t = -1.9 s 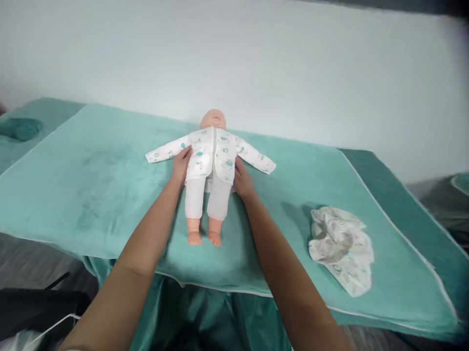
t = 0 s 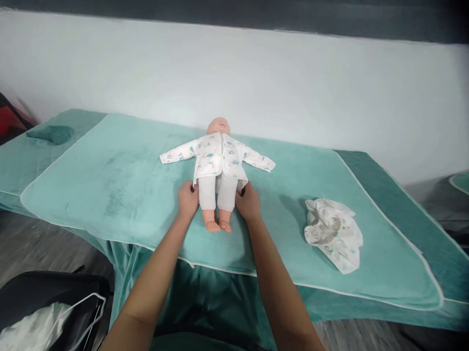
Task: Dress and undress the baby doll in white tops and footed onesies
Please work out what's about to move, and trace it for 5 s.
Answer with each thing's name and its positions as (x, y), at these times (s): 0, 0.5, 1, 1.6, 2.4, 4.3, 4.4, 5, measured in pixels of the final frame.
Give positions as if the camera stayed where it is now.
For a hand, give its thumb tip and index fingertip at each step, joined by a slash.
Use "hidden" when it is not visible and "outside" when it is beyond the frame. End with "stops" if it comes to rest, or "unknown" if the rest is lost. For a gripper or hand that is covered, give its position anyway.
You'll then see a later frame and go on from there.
white printed baby top: (220, 157) (220, 157) (223, 157) (227, 156) (187, 184) stops
white printed baby pants: (334, 232) (334, 232) (334, 232) (334, 232) (334, 232) (243, 185) (238, 191) (202, 232)
left hand: (197, 184)/(195, 192) (192, 185)/(192, 182) (193, 181)/(194, 179) (191, 183)/(193, 182) (194, 192)/(196, 192) (200, 174)/(198, 167) (206, 184)/(204, 173) (159, 179)/(161, 171)
right hand: (235, 191)/(238, 190) (245, 193)/(244, 188) (244, 191)/(240, 190) (245, 191)/(242, 190) (297, 238)/(308, 227) (249, 183)/(244, 182) (247, 184)/(247, 187) (259, 186)/(226, 168)

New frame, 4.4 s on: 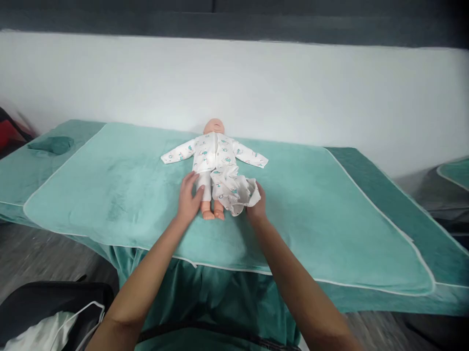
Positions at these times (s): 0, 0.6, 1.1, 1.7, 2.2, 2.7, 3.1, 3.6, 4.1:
white printed baby pants: (234, 190) (200, 227) hidden hidden hidden hidden outside outside outside
left hand: (204, 186)/(202, 175) (159, 181)/(160, 174) unknown
right hand: (242, 184)/(243, 186) (249, 183)/(219, 168) outside/(204, 301) unknown

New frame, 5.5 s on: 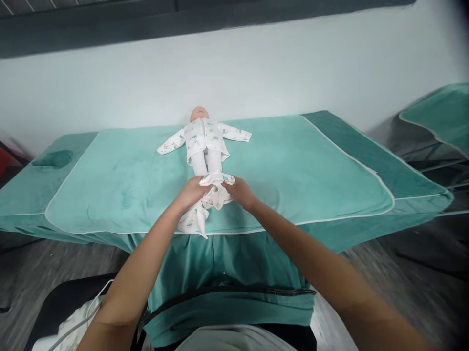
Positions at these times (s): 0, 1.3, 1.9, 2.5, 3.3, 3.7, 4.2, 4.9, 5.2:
baby doll: (204, 148) (211, 141) stops
white printed baby pants: (207, 198) (221, 175) (217, 165) (216, 167) (212, 167) (211, 163) stops
left hand: (215, 185)/(215, 183) (211, 158)/(216, 155) (207, 153)/(212, 148) (214, 164)/(213, 155) (211, 159)/(208, 155) (208, 151)/(210, 155) (210, 139)/(205, 142) (210, 144)/(214, 152) (210, 144)/(211, 152)
right hand: (219, 182)/(217, 183) (225, 174)/(224, 167) (225, 165)/(229, 164) (223, 165)/(225, 164) (218, 150)/(219, 153) (218, 149)/(220, 150) (215, 153)/(213, 156) (217, 151)/(211, 150) (215, 155)/(209, 152)

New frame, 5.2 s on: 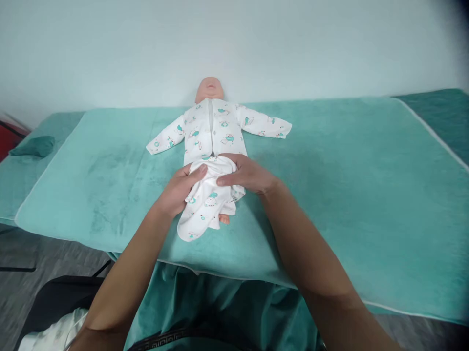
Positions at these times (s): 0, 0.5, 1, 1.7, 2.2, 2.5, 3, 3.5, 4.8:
white printed baby pants: (208, 196) (207, 192) (210, 196) (209, 193) (213, 195) (209, 216) (199, 221) (201, 214) (206, 195)
left hand: (208, 167)/(212, 173) (202, 160)/(210, 165) (198, 161)/(207, 163) (202, 160)/(214, 161) (210, 191)/(210, 188) (200, 216)/(197, 204) (187, 226)/(188, 226) (183, 208)/(182, 206) (180, 193)/(179, 196)
right hand: (215, 187)/(207, 173) (217, 181)/(208, 173) (215, 191)/(204, 179) (214, 196)/(202, 183) (206, 179)/(200, 174) (205, 196)/(202, 193) (202, 203)/(204, 203) (196, 205)/(203, 200) (201, 183)/(204, 181)

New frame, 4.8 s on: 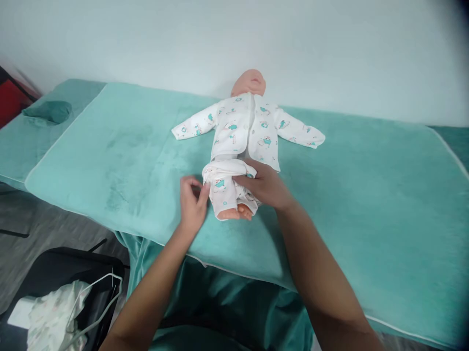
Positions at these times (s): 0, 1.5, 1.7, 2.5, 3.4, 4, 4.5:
white printed baby top: (247, 128) (248, 129) (244, 114) stops
white printed baby pants: (229, 189) (232, 189) (232, 189) (231, 200) (235, 175) (238, 177) (235, 173)
left hand: (208, 183)/(203, 186) (203, 140)/(201, 143) (189, 146)/(185, 147) (211, 191)/(204, 189) (218, 138)/(215, 141) (227, 140)/(219, 140) (212, 127)/(205, 138)
right hand: (233, 175)/(234, 175) (307, 147)/(306, 153) unknown

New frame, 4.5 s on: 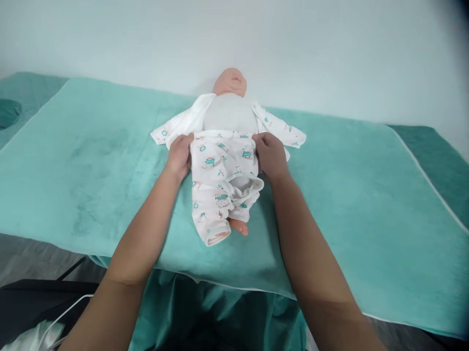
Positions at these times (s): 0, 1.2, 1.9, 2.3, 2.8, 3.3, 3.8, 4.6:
left hand: (195, 132)/(189, 144) (211, 143)/(210, 142) (212, 149)/(211, 139) (204, 142)/(202, 137) (208, 140)/(200, 140) (206, 133)/(197, 142) (204, 132)/(197, 139) (203, 119)/(197, 127)
right hand: (250, 136)/(253, 145) (250, 141)/(260, 146) (244, 148)/(243, 135) (248, 146)/(248, 142) (251, 148)/(252, 143) (251, 149)/(252, 148) (253, 139)/(255, 137) (239, 108)/(247, 113)

